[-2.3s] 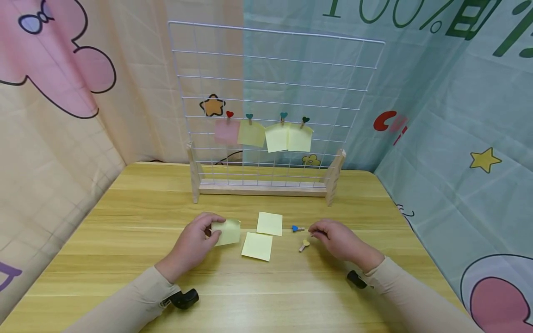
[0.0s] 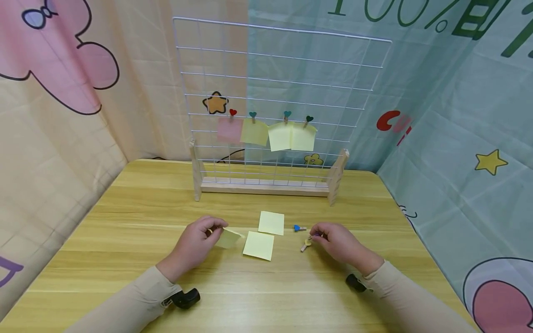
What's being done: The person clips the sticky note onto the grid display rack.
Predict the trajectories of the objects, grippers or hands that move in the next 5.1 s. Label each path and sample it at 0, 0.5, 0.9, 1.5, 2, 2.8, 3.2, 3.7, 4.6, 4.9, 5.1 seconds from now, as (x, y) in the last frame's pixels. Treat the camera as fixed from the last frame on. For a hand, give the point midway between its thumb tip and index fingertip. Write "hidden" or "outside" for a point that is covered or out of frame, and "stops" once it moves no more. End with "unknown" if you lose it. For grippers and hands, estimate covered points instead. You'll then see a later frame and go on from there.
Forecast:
yellow sticky note: (229, 238) (228, 239) (228, 240) (227, 242) (227, 241) (228, 238) (230, 232) (232, 224) (234, 192) (231, 179) (229, 172)
purple heart clothespin: (313, 235) (313, 235) (313, 235) (312, 235) (311, 233) (300, 222) (295, 217) (292, 207) (280, 185) (271, 170) (264, 161)
left hand: (222, 229) (222, 228) (222, 231) (223, 231) (223, 231) (225, 225) (226, 220) (228, 214) (224, 182) (220, 167) (219, 158)
right hand: (310, 239) (310, 239) (310, 239) (308, 240) (308, 239) (297, 226) (292, 221) (290, 209) (280, 185) (272, 170) (266, 161)

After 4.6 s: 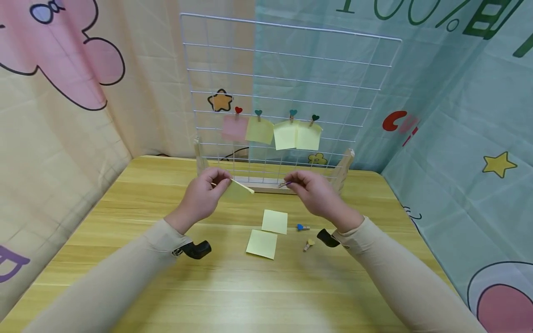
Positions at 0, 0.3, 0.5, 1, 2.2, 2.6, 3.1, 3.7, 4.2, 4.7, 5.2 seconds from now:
yellow sticky note: (238, 191) (236, 178) (233, 171) (236, 156) (230, 148) (239, 145) (272, 138) (325, 133) (331, 135) (336, 136) (339, 137)
purple heart clothespin: (285, 184) (276, 169) (269, 160) (256, 144) (245, 137) (250, 134) (288, 118) (338, 119) (343, 119) stops
left hand: (228, 181) (225, 165) (224, 156) (226, 145) (218, 137) (228, 133) (261, 127) (316, 122) (323, 124) (328, 126) (329, 128)
right hand: (285, 184) (277, 169) (271, 160) (257, 144) (246, 136) (251, 132) (290, 116) (341, 116) (346, 117) stops

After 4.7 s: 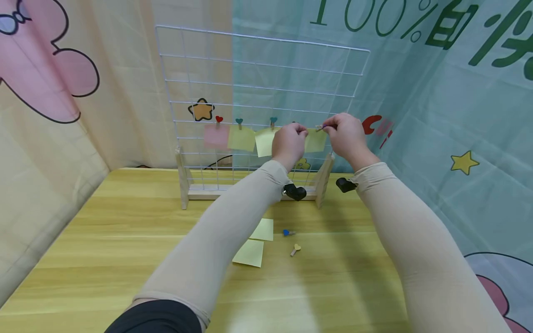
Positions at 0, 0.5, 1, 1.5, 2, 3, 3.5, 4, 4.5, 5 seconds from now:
left hand: (307, 131) (308, 133) (307, 134) (306, 134) (303, 136) (276, 162) (252, 179) (238, 196) (237, 203) (237, 206)
right hand: (323, 126) (324, 126) (322, 127) (321, 126) (320, 124) (317, 126) (315, 126) (304, 146) (290, 183) (286, 197)

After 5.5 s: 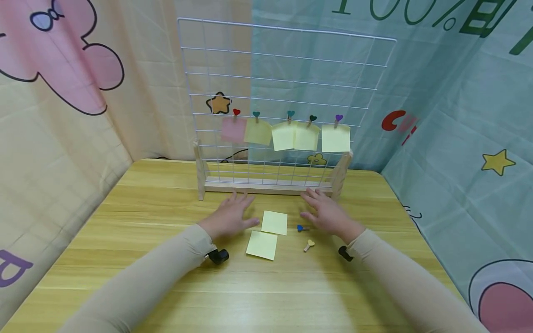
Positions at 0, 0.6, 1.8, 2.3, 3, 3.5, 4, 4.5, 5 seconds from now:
blue heart clothespin: (302, 228) (302, 228) (302, 228) (301, 228) (303, 226) (307, 218) stops
right hand: (299, 205) (296, 220) (292, 229) (293, 230) (297, 229) (300, 223) (300, 220) stops

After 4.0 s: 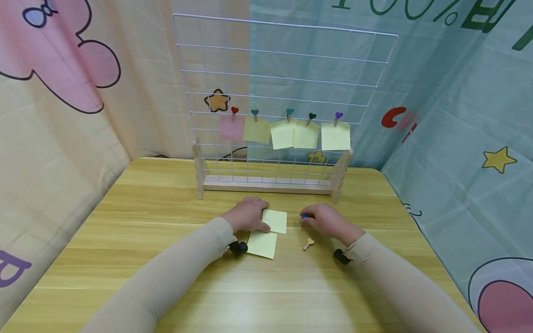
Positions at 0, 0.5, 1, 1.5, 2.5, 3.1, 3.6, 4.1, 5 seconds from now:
yellow sticky note: (274, 221) (274, 221) (276, 218) (287, 225) (287, 228) (288, 226) (276, 206) (258, 182) (258, 170)
blue heart clothespin: (306, 216) (306, 215) (305, 214) (305, 214) (307, 214) (308, 213) (302, 202) (287, 185) (269, 162)
left hand: (268, 219) (267, 219) (268, 217) (270, 220) (276, 227) (279, 224) (268, 199) (249, 177) (249, 163)
right hand: (299, 219) (301, 217) (300, 217) (300, 217) (301, 217) (301, 215) (300, 202) (286, 185) (269, 162)

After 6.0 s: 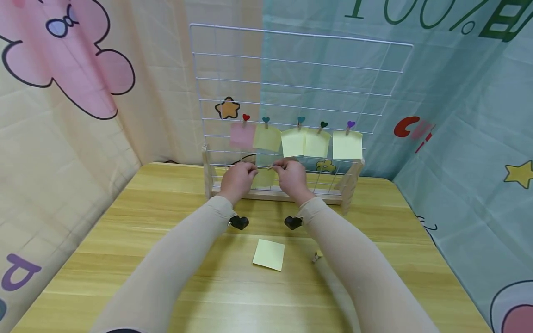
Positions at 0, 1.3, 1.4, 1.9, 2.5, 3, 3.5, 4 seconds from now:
left hand: (256, 171) (258, 172) (257, 172) (255, 172) (255, 171) (250, 172) (253, 181) (263, 206)
right hand: (270, 166) (267, 166) (267, 165) (266, 165) (265, 168) (266, 176) (275, 195) (286, 212)

